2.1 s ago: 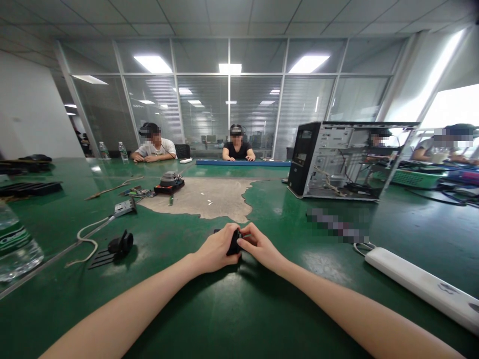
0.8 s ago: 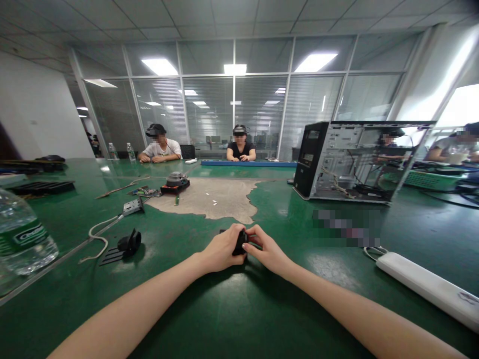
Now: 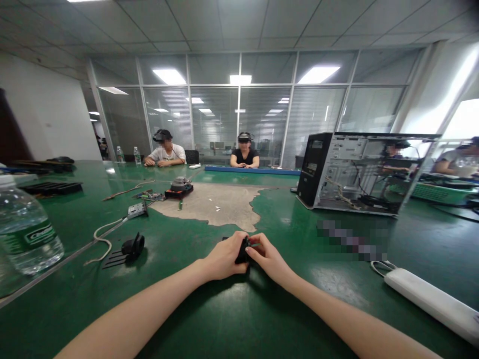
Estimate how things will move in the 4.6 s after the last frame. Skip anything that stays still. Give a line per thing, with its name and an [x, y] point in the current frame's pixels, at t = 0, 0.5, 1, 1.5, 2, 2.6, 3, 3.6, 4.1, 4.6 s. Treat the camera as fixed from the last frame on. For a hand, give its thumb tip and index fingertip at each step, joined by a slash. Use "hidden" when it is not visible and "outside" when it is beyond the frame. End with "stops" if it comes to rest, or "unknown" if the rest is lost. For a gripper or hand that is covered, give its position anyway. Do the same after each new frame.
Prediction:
right hand: [247, 248]/[249, 244] [247, 249]/[249, 243] [248, 249]/[248, 242] [248, 250]/[248, 244] [248, 251]/[248, 244] [247, 252]/[248, 246] [248, 250]/[248, 245] [249, 253]/[249, 246] [249, 253]/[249, 246] [255, 246]/[258, 238]

